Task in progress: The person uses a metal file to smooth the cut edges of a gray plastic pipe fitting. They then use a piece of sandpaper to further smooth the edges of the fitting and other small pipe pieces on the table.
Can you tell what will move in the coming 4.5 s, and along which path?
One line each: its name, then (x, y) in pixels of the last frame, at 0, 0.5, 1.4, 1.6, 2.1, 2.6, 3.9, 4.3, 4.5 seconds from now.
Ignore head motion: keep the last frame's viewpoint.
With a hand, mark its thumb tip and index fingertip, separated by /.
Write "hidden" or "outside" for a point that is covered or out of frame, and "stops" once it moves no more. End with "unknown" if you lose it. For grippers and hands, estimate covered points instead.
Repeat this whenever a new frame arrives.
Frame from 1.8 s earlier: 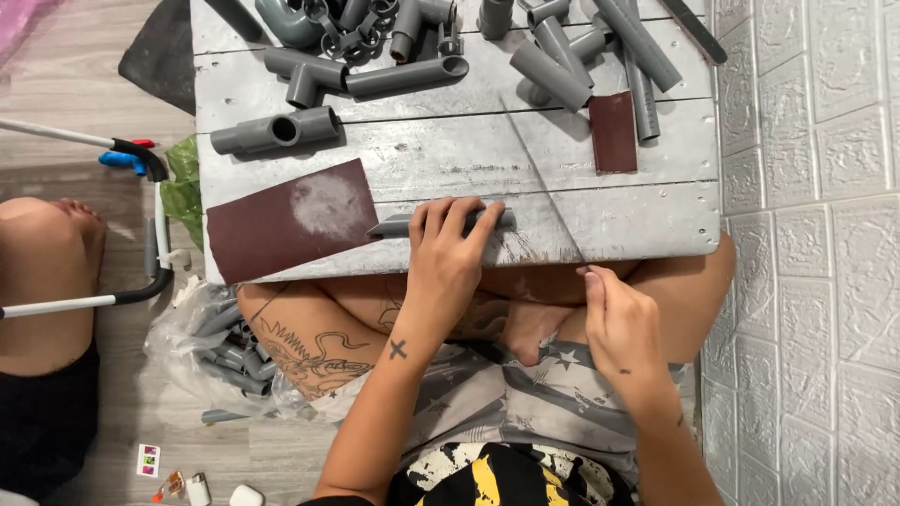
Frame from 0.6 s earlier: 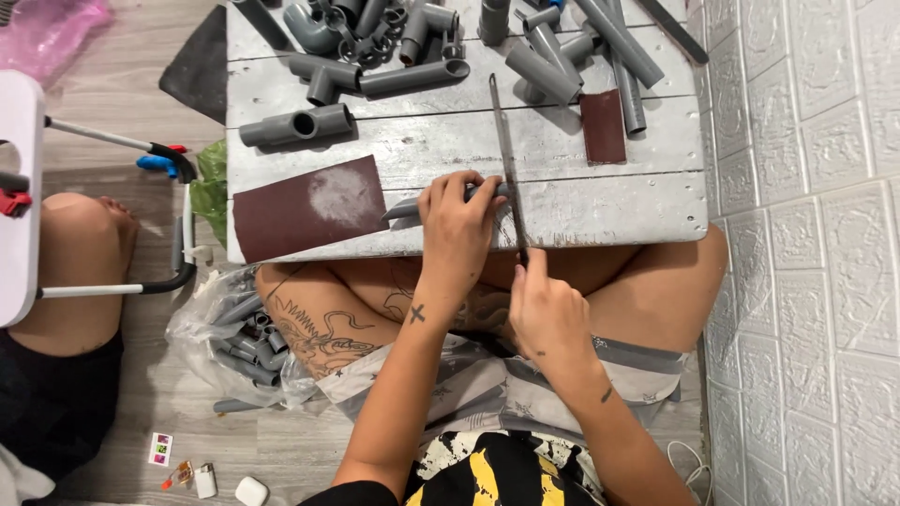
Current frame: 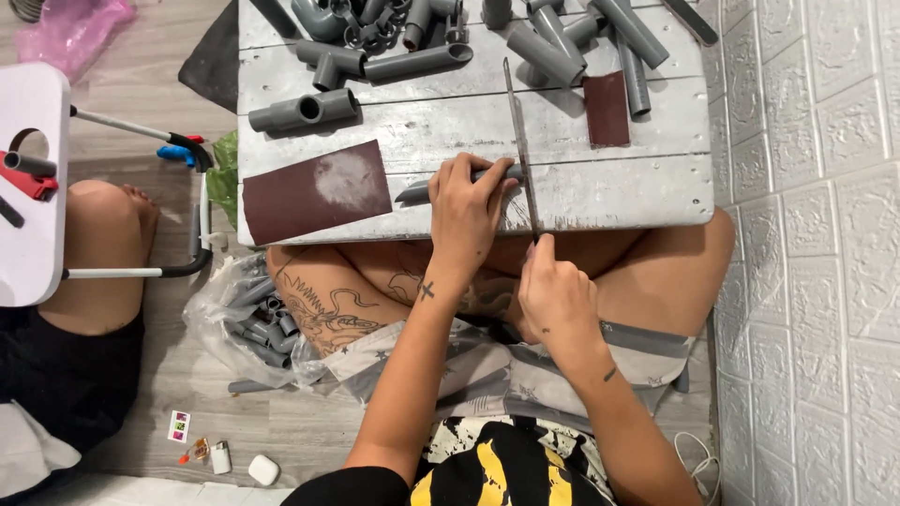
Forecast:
thin metal hacksaw blade: (522, 150) (523, 168) (526, 168) (530, 147) (513, 117) (521, 126) (521, 123) (522, 125) (528, 145)
right hand: (532, 257)/(548, 239) (534, 270)/(547, 253) (540, 266)/(544, 266) (542, 257)/(545, 252) (532, 217)/(539, 219) (534, 210)/(546, 220) (539, 205)/(547, 231) (539, 223)/(548, 240) (547, 242)/(554, 247)

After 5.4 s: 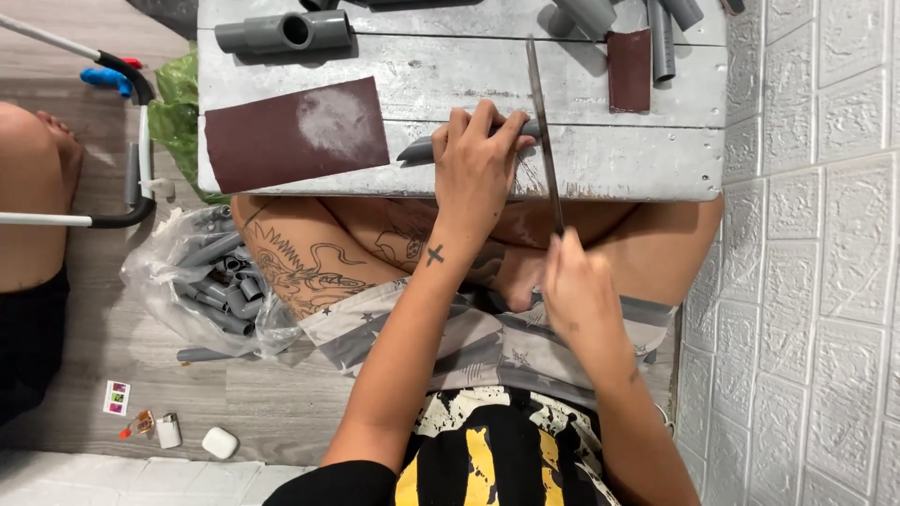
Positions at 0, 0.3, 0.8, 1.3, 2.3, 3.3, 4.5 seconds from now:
thin metal hacksaw blade: (546, 138) (546, 153) (546, 126) (546, 113) (545, 130) (545, 137) (546, 121)
right hand: (555, 240)/(556, 254) (557, 258)/(556, 261) (553, 228)/(559, 238) (551, 216)/(559, 225) (555, 238)/(559, 238) (557, 237)/(563, 230) (551, 231)/(555, 246)

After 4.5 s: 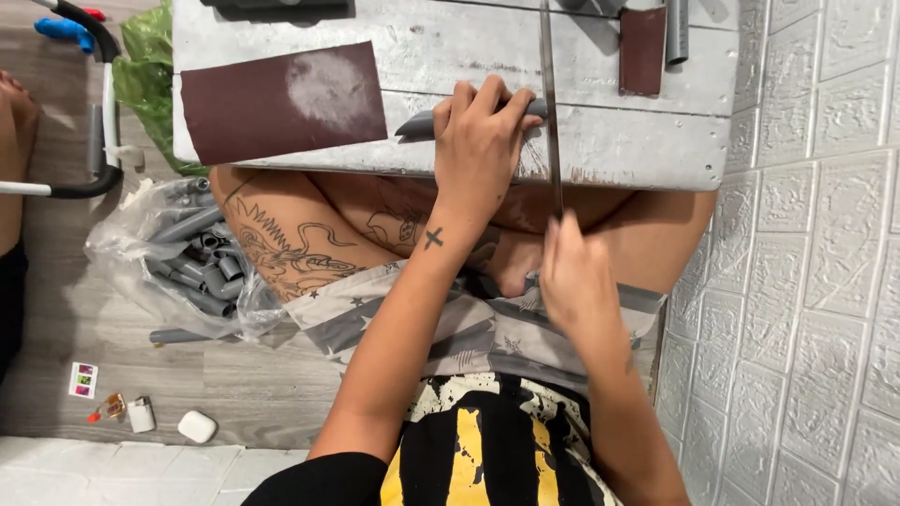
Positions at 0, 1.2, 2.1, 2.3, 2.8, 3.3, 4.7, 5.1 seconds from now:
thin metal hacksaw blade: (551, 112) (550, 79) (543, 66) (547, 133) (549, 140) (547, 139) (551, 143) (547, 136)
left hand: (537, 113)/(527, 93) (546, 118)/(531, 107) (541, 120)/(531, 103) (540, 122)/(528, 103) (541, 121)/(530, 107) stops
right hand: (552, 229)/(555, 244) (555, 188)/(567, 209) (548, 174)/(552, 184) (557, 243)/(559, 244) (563, 246)/(561, 259) (560, 244)/(561, 246) (564, 244)/(563, 246) (556, 242)/(558, 250)

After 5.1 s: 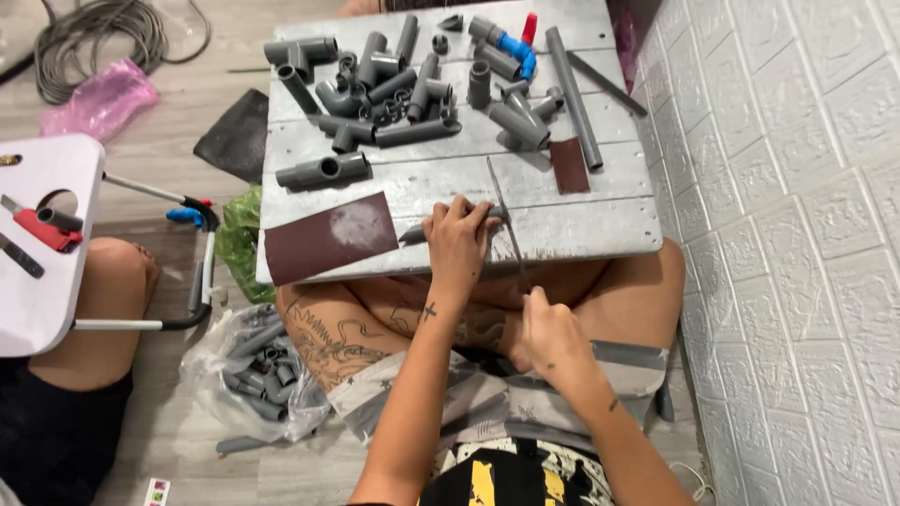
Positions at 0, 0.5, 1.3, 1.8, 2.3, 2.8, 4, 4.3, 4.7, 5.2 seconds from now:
thin metal hacksaw blade: (508, 225) (508, 227) (506, 212) (508, 222) (509, 230) (515, 243) (517, 235) (515, 237) (524, 247) (525, 249)
right hand: (529, 303)/(536, 311) (529, 306)/(537, 308) (523, 293)/(530, 288) (530, 302)/(537, 309) (532, 310)/(537, 318) (537, 321)/(543, 324) (544, 317)/(553, 326) (543, 323)/(550, 331) (554, 328)/(563, 339) (554, 335)/(560, 332)

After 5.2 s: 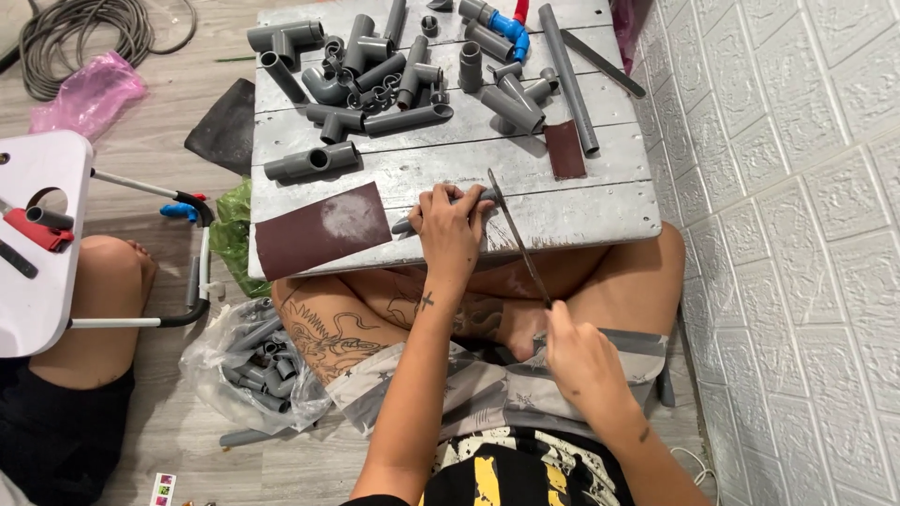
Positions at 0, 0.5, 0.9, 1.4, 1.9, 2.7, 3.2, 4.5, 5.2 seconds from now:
thin metal hacksaw blade: (519, 236) (496, 196) (491, 173) (496, 185) (503, 203) (487, 166) (511, 233) (492, 164) (507, 228)
right hand: (550, 322)/(556, 319) (528, 286)/(529, 267) (516, 249)/(518, 246) (523, 262)/(531, 257) (533, 286)/(538, 272) (515, 247)/(518, 246) (538, 316)/(553, 324) (512, 242)/(524, 243) (534, 305)/(547, 307)

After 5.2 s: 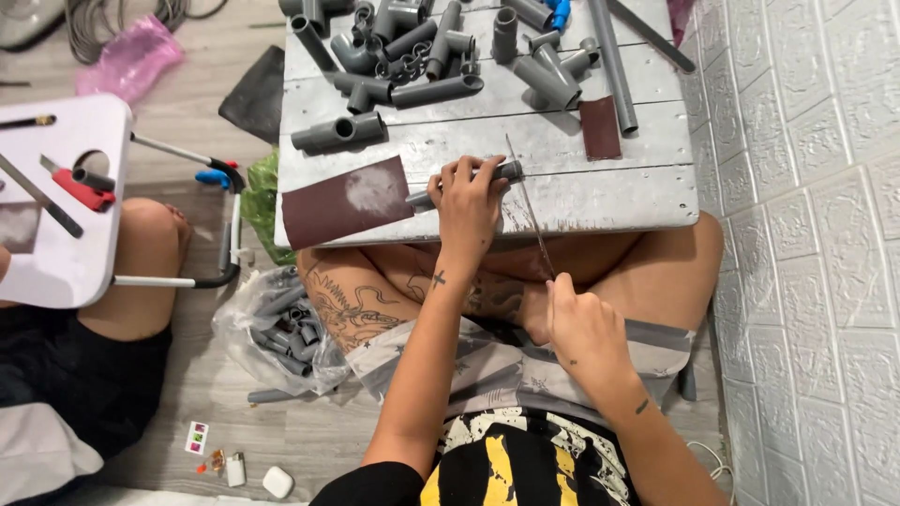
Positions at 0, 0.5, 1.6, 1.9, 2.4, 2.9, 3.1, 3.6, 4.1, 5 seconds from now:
thin metal hacksaw blade: (530, 208) (528, 192) (521, 166) (514, 144) (512, 134) (521, 161) (514, 138) (533, 205) (532, 200) (514, 151)
right hand: (553, 288)/(566, 292) (547, 274)/(557, 290) (545, 245)/(553, 253) (538, 222)/(541, 230) (531, 211)/(540, 224) (543, 236)/(553, 253) (531, 215)/(541, 229) (554, 279)/(570, 297) (559, 277)/(572, 295) (536, 231)/(546, 235)

